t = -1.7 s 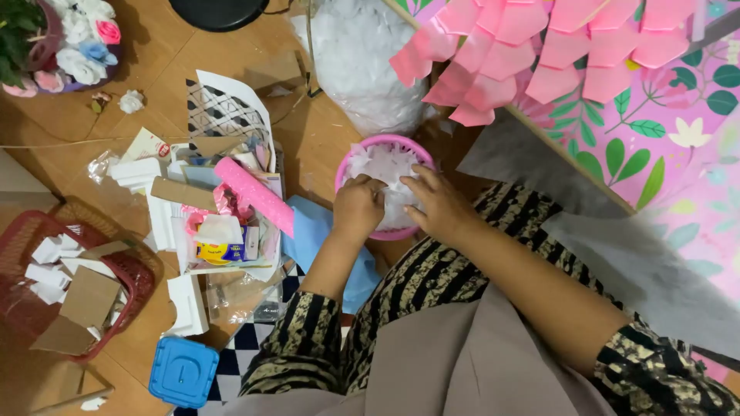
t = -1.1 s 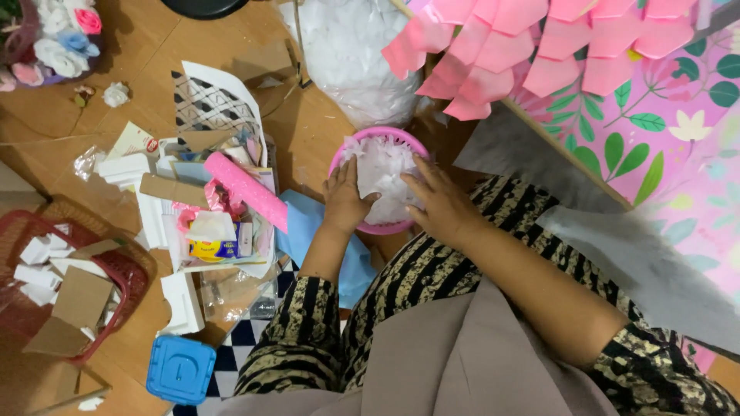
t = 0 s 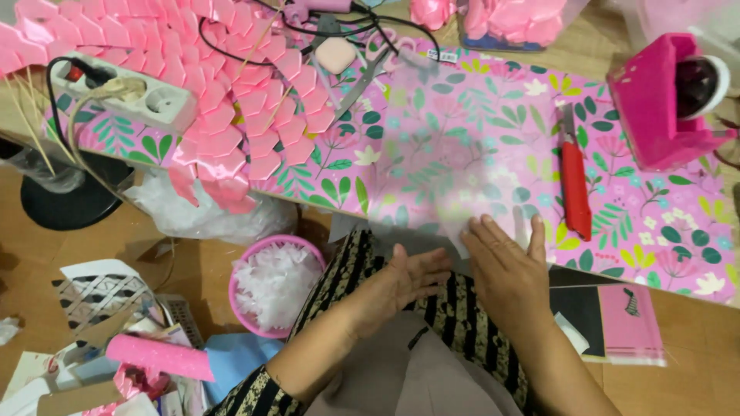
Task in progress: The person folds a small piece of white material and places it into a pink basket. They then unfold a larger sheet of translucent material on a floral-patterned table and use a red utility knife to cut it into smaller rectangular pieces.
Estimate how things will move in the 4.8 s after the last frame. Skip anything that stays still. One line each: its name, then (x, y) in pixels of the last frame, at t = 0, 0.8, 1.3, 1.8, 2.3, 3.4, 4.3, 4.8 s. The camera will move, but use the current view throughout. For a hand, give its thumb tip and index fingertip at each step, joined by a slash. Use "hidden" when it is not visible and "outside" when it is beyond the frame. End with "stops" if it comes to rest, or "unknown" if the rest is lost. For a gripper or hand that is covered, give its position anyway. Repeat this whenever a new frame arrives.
small white folded piece: (465, 235) (459, 249) (452, 247) (432, 235) (423, 224) (463, 198) (419, 191) (444, 231)
left hand: (398, 247)/(446, 251) (362, 213)/(472, 215) (359, 244)/(447, 197) (429, 300)/(436, 216) (418, 237)/(416, 218) (452, 221)/(445, 195) (414, 217)/(404, 188) (433, 238)/(426, 230)
right hand: (472, 245)/(461, 237) (485, 248)/(529, 209) (474, 243)/(519, 187) (466, 233)/(498, 168) (491, 245)/(502, 180) (471, 211)/(473, 194) (428, 216)/(428, 194) (445, 225)/(445, 239)

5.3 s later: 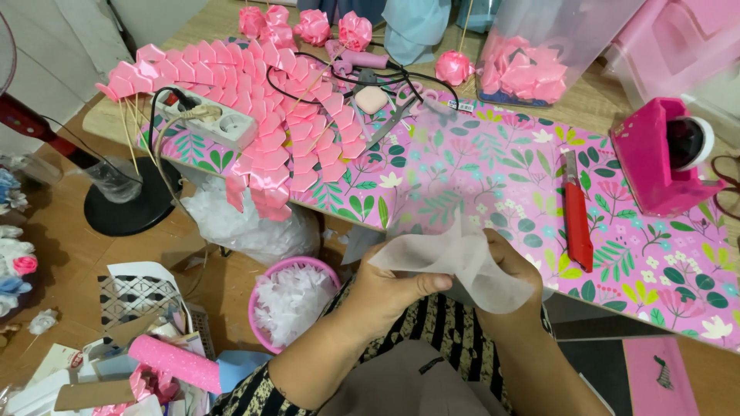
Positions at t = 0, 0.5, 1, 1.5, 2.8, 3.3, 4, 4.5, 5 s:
small white folded piece: (457, 259) (459, 268) (469, 270) (447, 257) (443, 252) (462, 269) (454, 244) (469, 272) (463, 252)
left hand: (456, 284)/(446, 261) (443, 274)/(433, 275) (453, 272)/(457, 280) (429, 249)/(426, 273) (464, 274)/(457, 246) (480, 291)/(480, 293) (475, 261)/(468, 255) (481, 296)/(482, 281) (478, 273)/(468, 238)
right hand: (469, 263)/(453, 261) (457, 298)/(460, 266) (453, 284)/(464, 260) (455, 279)/(450, 282) (481, 275)/(479, 267) (479, 289)/(475, 304) (482, 260)/(482, 256) (483, 293)/(479, 296) (638, 216)/(637, 195)

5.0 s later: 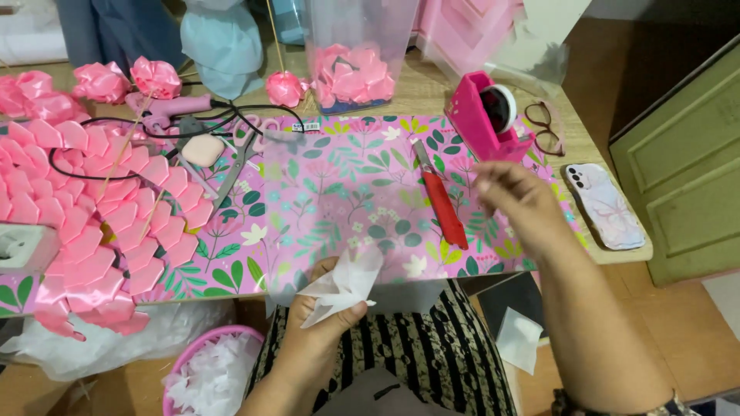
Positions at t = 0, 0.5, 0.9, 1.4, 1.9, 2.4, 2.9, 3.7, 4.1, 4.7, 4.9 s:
small white folded piece: (345, 285) (337, 281) (338, 280) (340, 277) (338, 273) (338, 272) (338, 272) (326, 269) (347, 276) (366, 294) (366, 293)
left hand: (364, 303)/(346, 266) (357, 298)/(349, 265) (358, 298)/(350, 272) (359, 295)/(353, 270) (356, 293)/(349, 268) (355, 293)/(348, 272) (356, 293)/(348, 277) (344, 294)/(340, 263) (373, 299)/(354, 298) (382, 312)/(376, 302) (383, 311)/(374, 307)
right hand: (480, 189)/(473, 170) (512, 127)/(523, 139) (519, 127)/(524, 135) (524, 136)/(528, 133) (525, 138)/(532, 137) (521, 133)/(523, 136) (511, 142)/(514, 142) (479, 141)/(472, 156) (388, 324)/(393, 321) (386, 318)/(419, 305) (374, 319)/(385, 314)

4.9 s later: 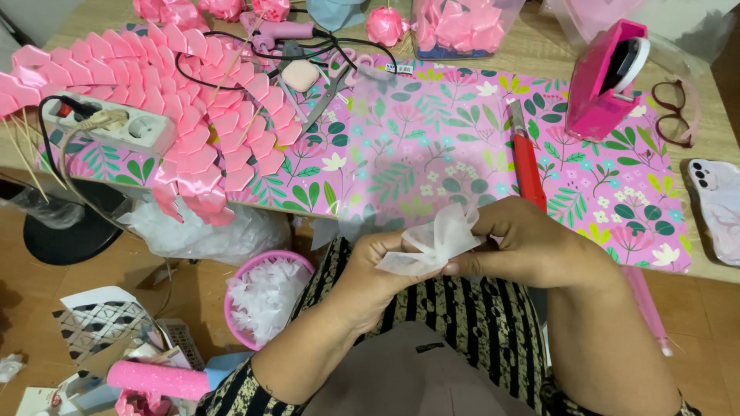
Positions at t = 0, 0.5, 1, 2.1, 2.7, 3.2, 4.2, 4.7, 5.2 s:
small white folded piece: (434, 243) (430, 234) (429, 238) (415, 216) (413, 227) (394, 221) (393, 216) (393, 217) (400, 230)
left hand: (446, 264)/(438, 258) (438, 256)/(434, 258) (436, 262)/(434, 253) (418, 238)/(414, 241) (424, 253)/(424, 240) (407, 239)/(402, 221) (409, 238)/(404, 228) (410, 239)/(404, 233) (421, 252)/(418, 245)
right hand: (437, 268)/(448, 267) (426, 264)/(432, 261) (435, 267)/(422, 250) (426, 248)/(436, 250) (427, 250)/(440, 249) (444, 240)/(440, 196) (420, 242)/(419, 237) (413, 245)/(416, 237) (422, 253)/(424, 243)

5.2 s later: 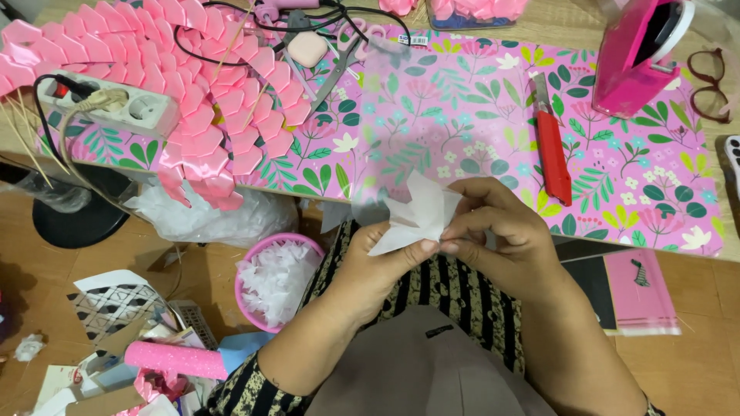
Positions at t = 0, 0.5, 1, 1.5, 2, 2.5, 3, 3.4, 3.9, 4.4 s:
small white folded piece: (416, 216) (417, 230) (434, 228) (436, 209) (428, 222) (433, 228) (413, 210) (425, 221) (408, 221) (391, 239)
left hand: (438, 238)/(434, 231) (440, 252)/(432, 237) (445, 253)/(430, 215) (432, 235)/(430, 223) (435, 237)/(432, 223) (445, 240)/(440, 236) (429, 227)/(414, 240) (428, 231)/(417, 242) (415, 235)/(410, 230) (404, 236)/(392, 236)
right hand: (440, 240)/(442, 230) (446, 242)/(446, 237) (438, 252)/(434, 236) (439, 222)/(447, 212) (446, 231)/(441, 231) (430, 247)/(437, 241) (436, 225)/(431, 221) (432, 233)/(431, 230) (427, 235)/(423, 223) (404, 249)/(396, 238)

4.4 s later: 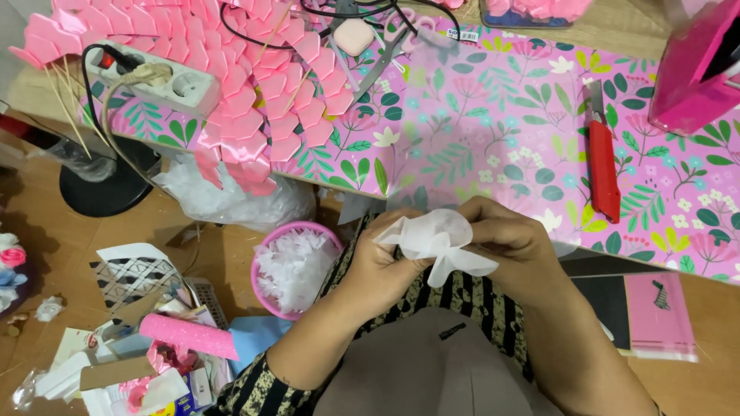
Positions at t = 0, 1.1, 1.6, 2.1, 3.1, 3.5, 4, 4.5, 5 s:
small white folded piece: (436, 242) (326, 239) (308, 267) (286, 253) hidden hidden hidden hidden hidden
left hand: (450, 240)/(437, 238) (306, 255)/(313, 259) (275, 308)/(289, 269) (213, 319)/(242, 268) (279, 270)/(274, 262) (300, 298)/(261, 266) (322, 283)/(272, 248) (351, 234)/(369, 256) (417, 231)/(423, 233)
right hand: (447, 252)/(441, 241) (330, 264)/(334, 265) (320, 288)/(323, 272) (280, 269)/(283, 271) (300, 276)/(277, 237) (310, 269)/(297, 225) (314, 280)/(291, 240) (505, 267)/(513, 289) (567, 251)/(546, 243)

